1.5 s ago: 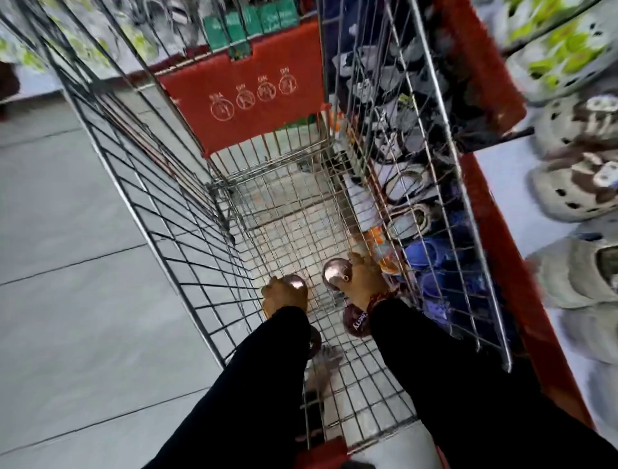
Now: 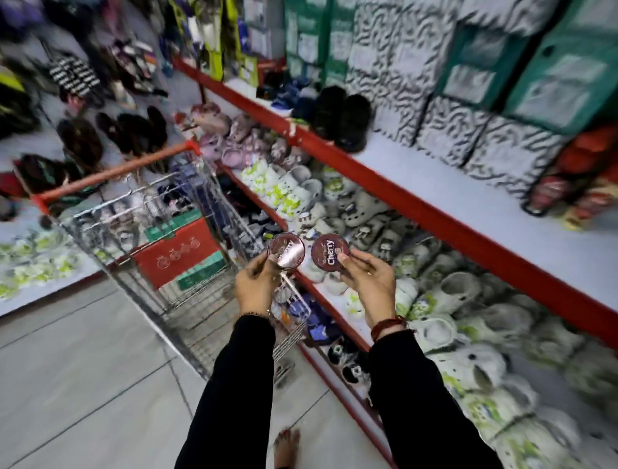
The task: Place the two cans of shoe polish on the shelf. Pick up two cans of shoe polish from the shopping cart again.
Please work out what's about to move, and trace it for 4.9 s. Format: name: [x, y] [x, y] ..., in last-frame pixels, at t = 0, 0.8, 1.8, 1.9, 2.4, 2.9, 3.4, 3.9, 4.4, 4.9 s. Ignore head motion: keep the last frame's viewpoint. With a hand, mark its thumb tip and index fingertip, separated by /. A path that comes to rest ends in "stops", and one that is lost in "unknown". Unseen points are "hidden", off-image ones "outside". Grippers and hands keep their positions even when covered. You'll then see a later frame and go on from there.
round maroon Cherry shoe polish tin: [287, 250] [606, 236] outside stops
round maroon Cherry shoe polish tin: [329, 251] outside outside stops
round maroon Cherry shoe polish tin: hidden hidden hidden hidden hidden hidden hidden [242, 370] [243, 365] [232, 315]
round maroon Cherry shoe polish tin: [270, 351] [270, 351] [270, 351] [270, 351] [270, 351] [270, 351] [270, 351] [268, 350] [269, 346] [260, 302]
left hand: [278, 257]/[276, 254] [591, 225]/[575, 226] outside/[617, 199] outside/[609, 165] [397, 164]/[373, 126] [227, 260]/[205, 245] [232, 348]/[222, 350] [240, 374]/[232, 374] [238, 368]/[233, 373] [227, 316]/[229, 326]
right hand: [347, 258]/[352, 253] outside outside outside [426, 168]/[453, 131] [253, 260]/[259, 234] [258, 334]/[265, 324] [262, 353]/[273, 336] [270, 340]/[275, 332] [265, 304]/[267, 300]

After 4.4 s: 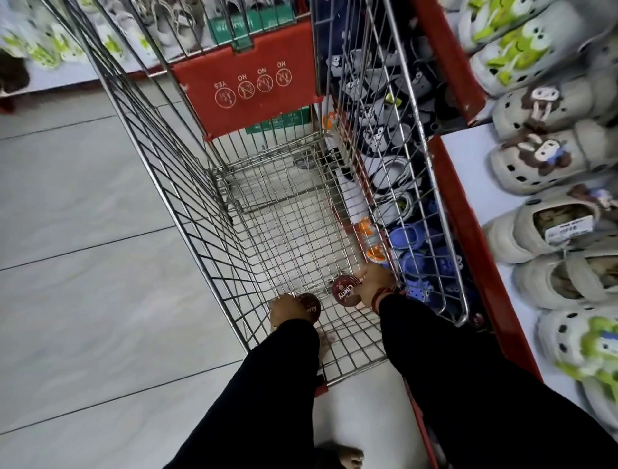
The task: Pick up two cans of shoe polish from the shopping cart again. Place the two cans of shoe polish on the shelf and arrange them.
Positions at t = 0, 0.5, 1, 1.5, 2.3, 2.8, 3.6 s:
round maroon Cherry shoe polish tin: [307, 308] [324, 271] [494, 315] hidden hidden hidden hidden
round maroon Cherry shoe polish tin: [348, 290] [377, 259] outside hidden hidden hidden hidden
left hand: [299, 307]/[290, 305] [316, 271]/[311, 279] [471, 343]/[436, 301] unknown
right hand: [355, 292]/[363, 278] [390, 273]/[396, 266] outside unknown

